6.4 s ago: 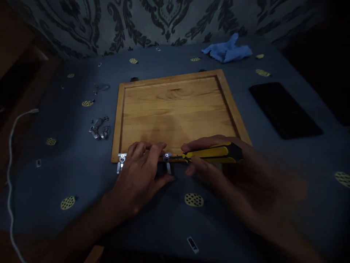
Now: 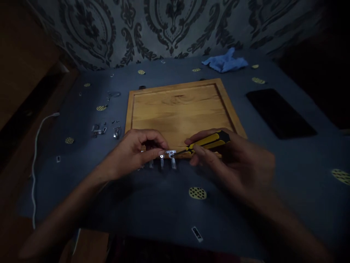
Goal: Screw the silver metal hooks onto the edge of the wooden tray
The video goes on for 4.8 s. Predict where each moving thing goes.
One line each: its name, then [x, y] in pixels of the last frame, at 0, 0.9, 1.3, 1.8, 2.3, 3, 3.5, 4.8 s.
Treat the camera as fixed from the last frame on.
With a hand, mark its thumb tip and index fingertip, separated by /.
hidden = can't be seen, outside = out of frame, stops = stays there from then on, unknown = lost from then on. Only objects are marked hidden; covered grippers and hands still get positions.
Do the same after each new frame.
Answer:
left hand: [166, 152]/[168, 153] [171, 152]/[172, 156] [168, 153]/[174, 159] [170, 153]/[171, 160] [170, 153]/[169, 156] [171, 169]/[174, 141] [174, 169]/[173, 140] [177, 171]/[173, 145]

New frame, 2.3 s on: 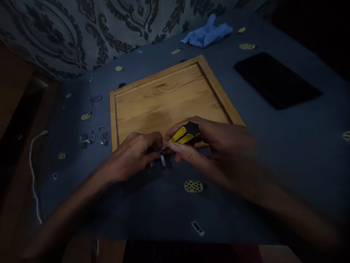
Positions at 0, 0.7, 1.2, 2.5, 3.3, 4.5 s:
yellow and black screwdriver: [183, 135] [183, 134] [182, 137] [185, 135] [184, 140] [153, 147]
left hand: [158, 151]/[157, 154] [164, 166]/[159, 137] [167, 165]/[158, 137] [169, 167]/[160, 142] stops
right hand: [166, 142]/[167, 138] [168, 141]/[169, 142] [167, 142]/[165, 141] [168, 139]/[168, 135] [165, 146]/[165, 142] [151, 154]/[139, 136]

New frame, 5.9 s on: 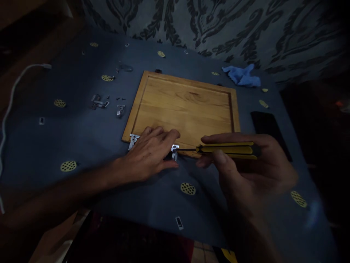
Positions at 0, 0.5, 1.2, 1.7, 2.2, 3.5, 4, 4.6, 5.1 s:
yellow and black screwdriver: [224, 150] [222, 150] [231, 149] [226, 153] [212, 151] [235, 145] [227, 146] [218, 148] [218, 156]
right hand: [204, 147]/[219, 143] [205, 150]/[214, 140] [212, 146]/[225, 144] [208, 149]/[217, 141] [193, 150]/[199, 146] [217, 136]/[230, 144] [207, 139]/[220, 143] [203, 153]/[208, 133] [202, 156]/[215, 139]

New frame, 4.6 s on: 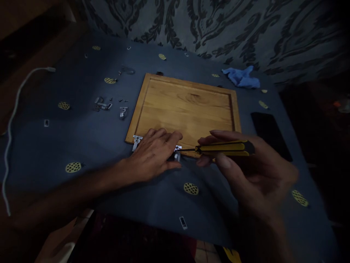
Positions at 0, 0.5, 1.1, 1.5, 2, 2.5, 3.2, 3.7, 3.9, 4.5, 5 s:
yellow and black screwdriver: [221, 149] [222, 156] [223, 155] [225, 158] [232, 154] [230, 157] [226, 160] [227, 160] [222, 158] [223, 156] [221, 155]
right hand: [207, 153]/[211, 134] [206, 156]/[219, 140] [209, 157]/[218, 138] [209, 156]/[221, 148] [215, 151]/[225, 148] unknown

